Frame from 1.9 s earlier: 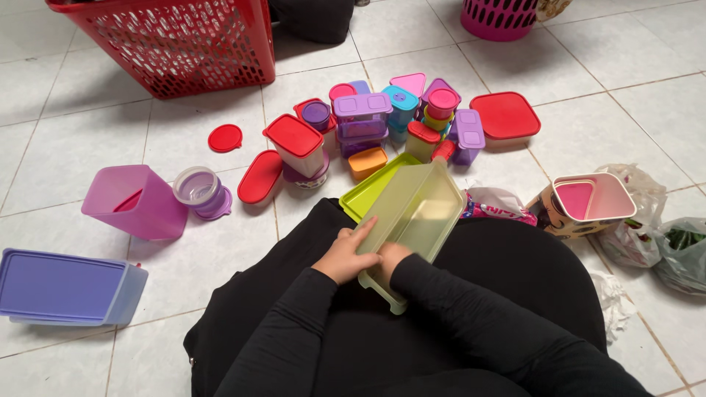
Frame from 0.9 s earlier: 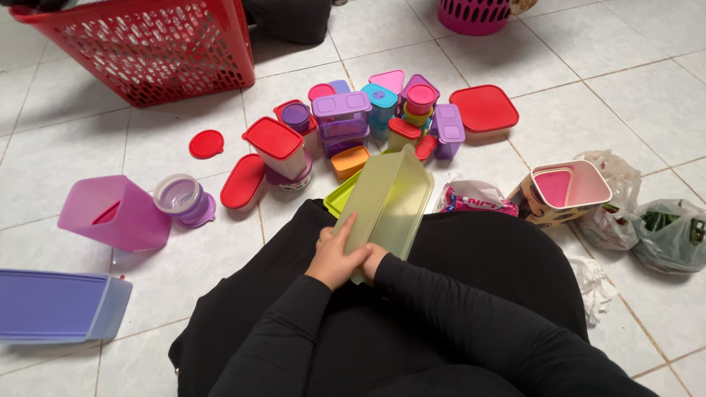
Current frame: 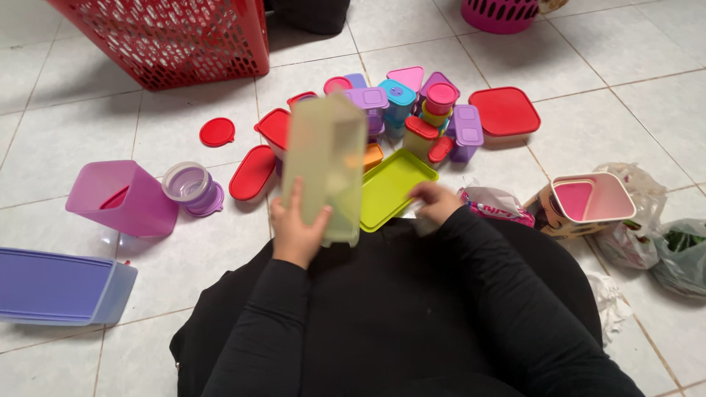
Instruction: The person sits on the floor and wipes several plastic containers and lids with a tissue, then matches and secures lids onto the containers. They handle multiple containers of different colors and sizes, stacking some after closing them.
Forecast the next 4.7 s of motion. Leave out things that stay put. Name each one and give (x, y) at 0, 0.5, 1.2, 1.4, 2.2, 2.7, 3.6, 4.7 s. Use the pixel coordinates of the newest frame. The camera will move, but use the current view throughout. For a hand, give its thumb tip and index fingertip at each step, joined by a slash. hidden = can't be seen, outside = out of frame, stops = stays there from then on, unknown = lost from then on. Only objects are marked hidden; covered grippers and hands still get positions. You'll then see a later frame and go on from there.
translucent pale green rectangular container: (324, 168) (336, 165) (317, 150) (353, 161) (357, 229) (366, 223) (380, 259) (380, 253)
lime green rectangular lid: (394, 189) (405, 178) (481, 124) (463, 155) (393, 212) (390, 198) (368, 198) (370, 192)
crumpled white tissue: (425, 224) (427, 219) (432, 206) stops
left hand: (329, 213)/(297, 179) (294, 200)/(299, 181) (291, 203)/(288, 175) (323, 209)/(320, 182) (353, 234)/(360, 211) (356, 217)/(359, 206) (346, 215)/(333, 227) (338, 213)/(353, 226)
right hand: (418, 212)/(407, 194) (389, 221)/(386, 217) (516, 131)/(524, 114) (543, 114)/(527, 106) (407, 184)/(399, 192) (403, 177)/(407, 170) (396, 206)/(400, 197) (400, 218)/(408, 196)

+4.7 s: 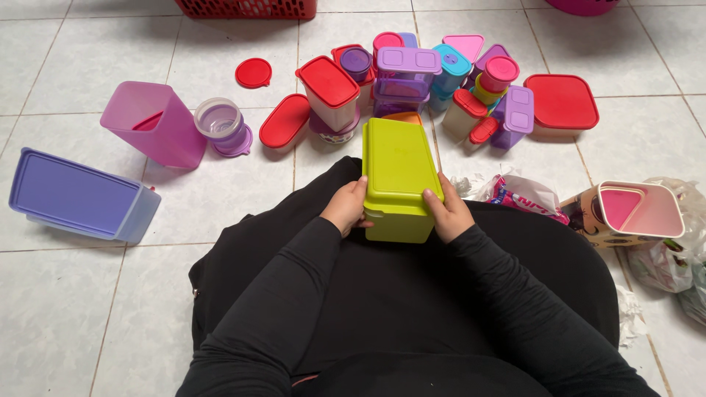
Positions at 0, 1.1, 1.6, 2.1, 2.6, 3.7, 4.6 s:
left hand: (364, 178)/(376, 194) (367, 176)/(377, 192) (368, 176)/(377, 190) (373, 176)/(376, 196) (365, 179)/(379, 188) (368, 196)/(370, 199) (372, 198)/(371, 201)
right hand: (427, 194)/(438, 174) (412, 212)/(428, 188) (416, 209)/(432, 186) (420, 210)/(424, 181) (426, 210)/(431, 182) (429, 204)/(436, 178) (434, 204)/(431, 179)

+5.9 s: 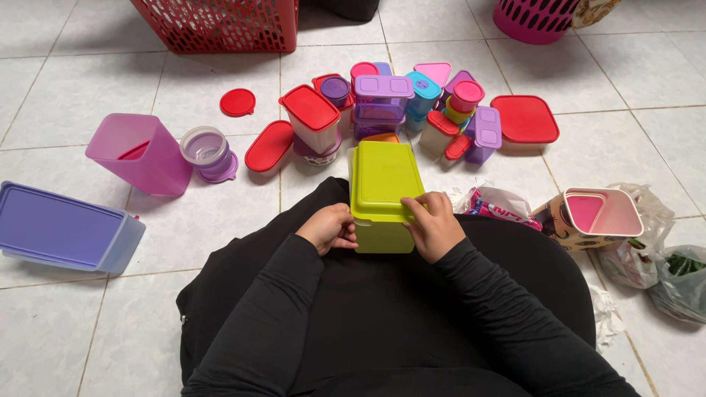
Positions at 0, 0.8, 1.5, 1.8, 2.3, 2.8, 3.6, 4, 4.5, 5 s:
translucent pale green rectangular container: (383, 235) (377, 249) (378, 248) (375, 250) (373, 214) (384, 206) (400, 157) (416, 183) (421, 197) (436, 209)
lime green rectangular lid: (387, 179) (374, 186) (375, 187) (377, 192) (372, 197) (386, 195) (395, 228) (414, 247) (422, 256) (436, 267)
left hand: (352, 218)/(351, 219) (361, 207)/(349, 216) (363, 219)/(356, 227) (361, 222)/(348, 223) (368, 210)/(338, 212) (375, 225)/(346, 207) (370, 220)/(359, 164) (379, 244)/(380, 160) (395, 268)/(394, 175) (414, 285)/(396, 173)
right hand: (408, 225)/(405, 199) (401, 237)/(400, 215) (404, 216)/(405, 226) (400, 226)/(397, 229) (397, 213)/(404, 204) (404, 212)/(414, 178) (418, 241)/(439, 163) (445, 250)/(452, 154) (479, 262)/(468, 147) (472, 276)/(455, 160)

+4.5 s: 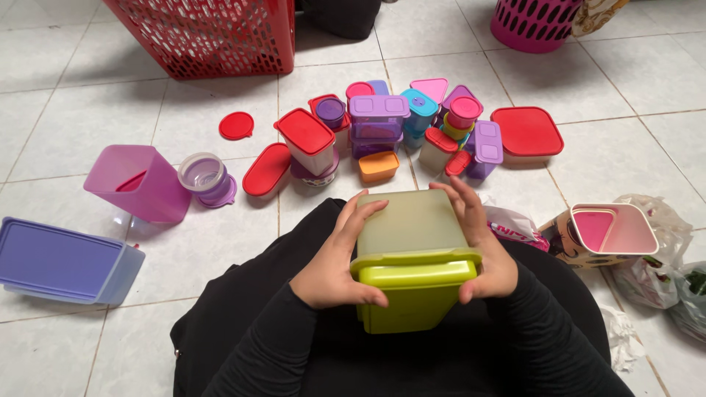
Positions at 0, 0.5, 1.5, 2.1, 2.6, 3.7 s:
translucent pale green rectangular container: (410, 228) (426, 241) (416, 236) (360, 242) (376, 240) (367, 240)
lime green rectangular lid: (413, 290) (426, 302) (421, 296) (402, 256) (376, 233) (365, 199)
left hand: (386, 302)/(383, 206) (405, 321)/(384, 204) (394, 269)/(392, 207) (361, 232)/(347, 190) (323, 201)/(352, 206) (335, 216)/(368, 218)
right hand: (469, 299)/(457, 176) (463, 313)/(444, 190) (437, 269)/(423, 201) (447, 204)/(410, 188) (420, 230)/(392, 207) (389, 293)/(399, 220)

